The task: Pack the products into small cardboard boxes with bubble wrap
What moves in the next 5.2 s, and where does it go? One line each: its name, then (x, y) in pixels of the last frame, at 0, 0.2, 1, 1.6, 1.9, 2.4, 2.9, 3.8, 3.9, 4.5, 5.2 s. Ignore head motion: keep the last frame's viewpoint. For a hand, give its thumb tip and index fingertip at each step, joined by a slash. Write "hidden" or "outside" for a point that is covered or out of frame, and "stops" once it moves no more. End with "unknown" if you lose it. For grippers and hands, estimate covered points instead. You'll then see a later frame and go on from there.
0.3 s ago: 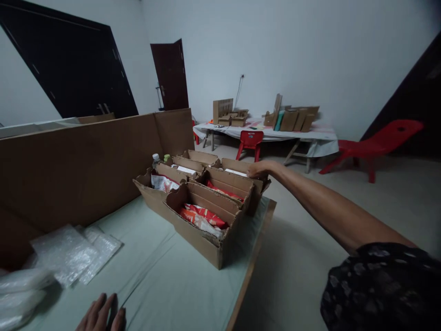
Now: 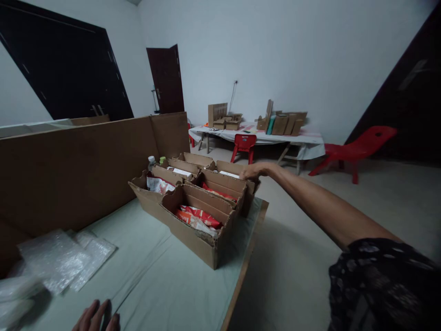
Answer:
small cardboard box with red and white snack packets: (198, 225) (198, 225) (198, 225) (198, 225) (198, 225) (193, 226) outside outside outside outside outside
bubble wrap roll: (229, 174) (222, 168) (182, 139) outside outside outside outside hidden hidden hidden hidden
bubble wrap sheet: (93, 260) (93, 260) (93, 260) (93, 260) (93, 260) (93, 260) (93, 260) (93, 260) (93, 260) (100, 245) outside
right hand: (234, 177)/(233, 174) (215, 172)/(215, 169) (184, 130)/(187, 134) outside/(3, 265) (40, 276)/(35, 263) (191, 231)/(194, 231) outside (72, 314)/(62, 289) (74, 309)/(63, 284) (114, 245)/(108, 247) (124, 328)/(120, 310)

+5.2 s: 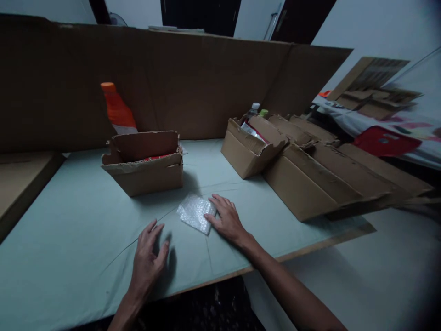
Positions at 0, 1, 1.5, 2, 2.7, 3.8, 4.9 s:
bubble wrap sheet: (196, 212) (177, 236) (175, 230) (173, 226) (168, 241) (169, 252) (180, 194)
left hand: (166, 239)/(164, 225) (164, 254)/(173, 250) unknown
right hand: (206, 215)/(205, 205) (195, 248)/(188, 236) unknown

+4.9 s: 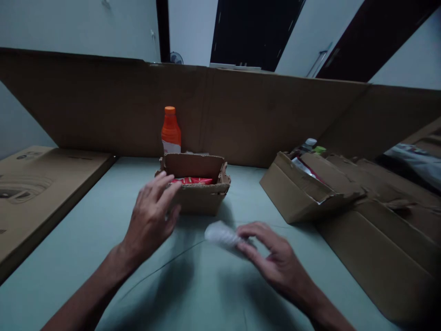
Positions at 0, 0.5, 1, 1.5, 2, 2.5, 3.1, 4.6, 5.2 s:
small cardboard box with red and white snack packets: (194, 186) (194, 187) (192, 186) (222, 194) (168, 212) (132, 194) (46, 147) (86, 153) (86, 153)
small cardboard box with white and blue snack packets: (305, 188) (305, 188) (305, 188) (305, 188) (305, 188) (305, 188) (305, 188) (276, 211) (222, 255)
bubble wrap sheet: (223, 236) (184, 190) (201, 187) (201, 187) (201, 187) hidden hidden hidden hidden
left hand: (174, 207)/(182, 189) (173, 200)/(181, 199) (159, 200)/(149, 182) (186, 208)/(182, 194) (136, 240)/(125, 218) (126, 221)/(103, 195) (66, 170)/(26, 159) (184, 252)/(181, 235) (186, 300)/(183, 274)
right hand: (239, 242)/(235, 240) (195, 186)/(192, 188) (236, 183)/(234, 177) (240, 209)/(239, 203) (200, 216)/(199, 196) (169, 196)/(169, 182) (78, 178)/(85, 158) (285, 221)/(285, 225) (294, 263)/(263, 252)

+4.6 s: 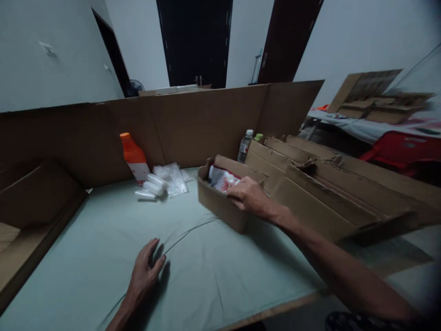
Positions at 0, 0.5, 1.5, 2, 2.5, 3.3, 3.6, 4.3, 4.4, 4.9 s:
small cardboard box with white and blue snack packets: (227, 193) (189, 241) hidden hidden (149, 212) stops
bubble wrap sheet: (169, 176) (169, 176) (162, 170) (206, 187) (208, 268) (202, 258) (200, 258) (198, 260) (198, 271) (197, 270)
left hand: (162, 253)/(159, 240) (164, 290)/(163, 272) unknown
right hand: (229, 198)/(230, 201) (234, 226)/(221, 228) (160, 167)/(160, 167) (215, 202)/(213, 205) (213, 290)/(208, 294) (216, 303)/(207, 269) (209, 299)/(201, 291) (210, 294)/(202, 288) (211, 298)/(202, 291) (207, 301)/(200, 291)

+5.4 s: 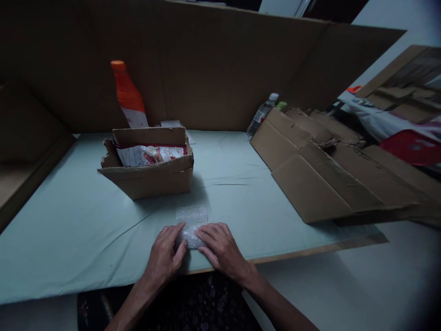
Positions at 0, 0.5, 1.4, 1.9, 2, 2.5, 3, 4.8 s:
small cardboard box with white and blue snack packets: (150, 165) (150, 165) (154, 162) (158, 163) (158, 162) (158, 164) (184, 173) outside
bubble wrap sheet: (192, 229) (185, 249) (199, 144) (151, 165) (149, 163) (157, 165) stops
left hand: (183, 240)/(185, 225) (176, 249)/(172, 228) (135, 181)/(142, 172) (134, 181)/(143, 176) (134, 179)/(142, 171) (131, 201)/(117, 183) (154, 199)/(144, 183) outside
right hand: (200, 248)/(194, 237) (196, 246)/(191, 245) (204, 149)/(202, 142) (156, 165)/(159, 167) (155, 160)/(159, 160) (192, 183)/(195, 163) (207, 190)/(211, 179) (77, 205)/(64, 198)

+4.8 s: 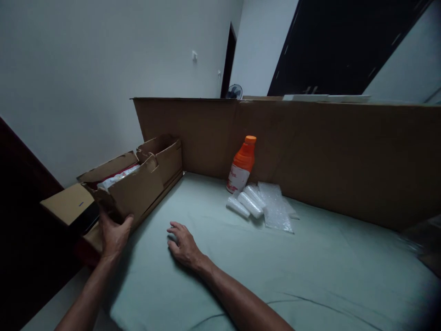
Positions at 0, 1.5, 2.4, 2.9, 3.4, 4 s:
small cardboard box with white and blue snack packets: (125, 191) (187, 220) stops
small cardboard box with red snack packets: outside outside outside outside (320, 266) (304, 264)

